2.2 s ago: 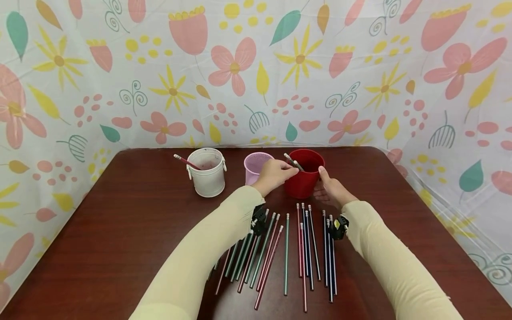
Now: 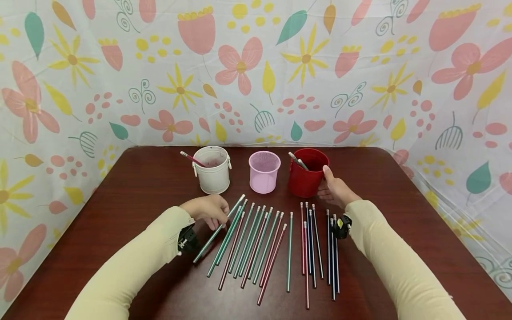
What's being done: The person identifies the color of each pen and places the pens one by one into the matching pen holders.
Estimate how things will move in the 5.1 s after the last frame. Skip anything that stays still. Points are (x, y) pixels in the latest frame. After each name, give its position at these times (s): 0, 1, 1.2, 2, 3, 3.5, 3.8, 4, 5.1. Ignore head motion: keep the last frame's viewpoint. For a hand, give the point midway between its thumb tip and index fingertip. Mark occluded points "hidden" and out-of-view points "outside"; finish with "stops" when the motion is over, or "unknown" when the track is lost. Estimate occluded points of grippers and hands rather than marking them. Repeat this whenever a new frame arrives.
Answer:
green pencil: (219, 228) (245, 166) (249, 161) (280, 147) (293, 156) (298, 158) (302, 158) (301, 159) (297, 162)
left hand: (233, 223) (259, 168) (262, 162) (292, 149) (303, 150) (305, 151) (310, 156) (311, 158) (308, 169)

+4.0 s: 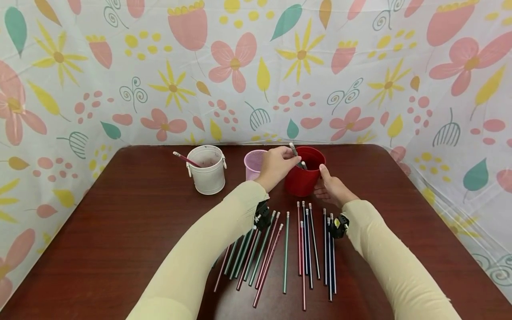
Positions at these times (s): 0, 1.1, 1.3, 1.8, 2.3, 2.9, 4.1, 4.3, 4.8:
green pencil: (214, 249) (214, 249) (214, 249) (214, 249) (211, 249) (210, 251) (216, 189) (218, 177) (245, 157)
left hand: (307, 157) (305, 168) (295, 178) (242, 215) (235, 232) (234, 233) (227, 175) (226, 165) (247, 150)

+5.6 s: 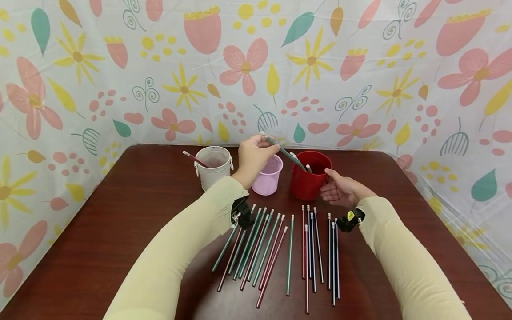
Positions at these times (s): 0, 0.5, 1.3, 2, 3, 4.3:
green pencil: (286, 153) (298, 159) (306, 166) (300, 163) stops
green pencil: (232, 239) (232, 239) (232, 239) (232, 239) (226, 236) (242, 197)
left hand: (285, 144) (300, 148) (313, 166) (275, 191) (242, 227) (253, 196)

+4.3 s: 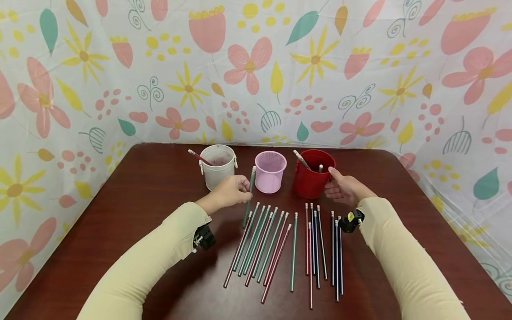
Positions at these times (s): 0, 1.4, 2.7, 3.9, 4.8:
green pencil: (250, 196) (279, 150) (313, 157) (310, 161) (302, 159)
left hand: (257, 195) (288, 149) (323, 157) (320, 159) (315, 164)

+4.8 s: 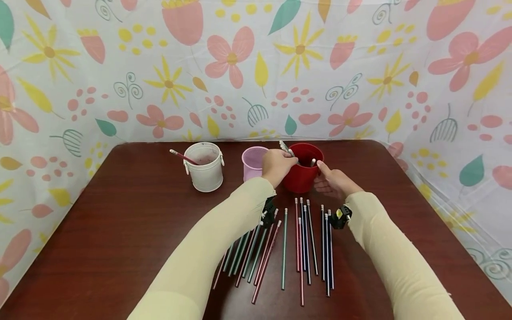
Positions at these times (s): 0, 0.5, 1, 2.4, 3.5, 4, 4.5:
red pencil: (223, 261) (223, 261) (223, 261) (217, 219) (178, 139) (197, 149) (200, 155)
left hand: (303, 158) (287, 186) (245, 212) (236, 195) (178, 129) (200, 139) (207, 149)

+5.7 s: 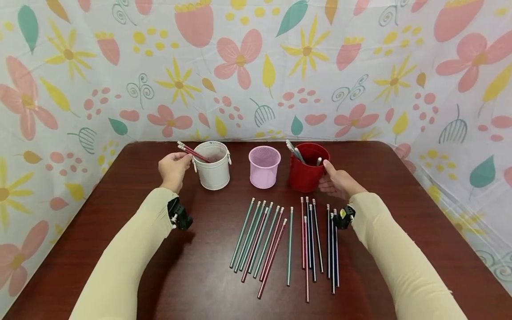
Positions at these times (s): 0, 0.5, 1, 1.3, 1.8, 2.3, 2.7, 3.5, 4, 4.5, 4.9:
green pencil: (242, 233) (242, 233) (242, 233) (242, 233) (237, 228) (245, 202) (240, 166) (247, 126) (252, 136) (279, 137) (295, 148)
left hand: (198, 155) (221, 183) (250, 218) (252, 220) (251, 217) (257, 193) (248, 160) (256, 125) (263, 133) (287, 132) (301, 143)

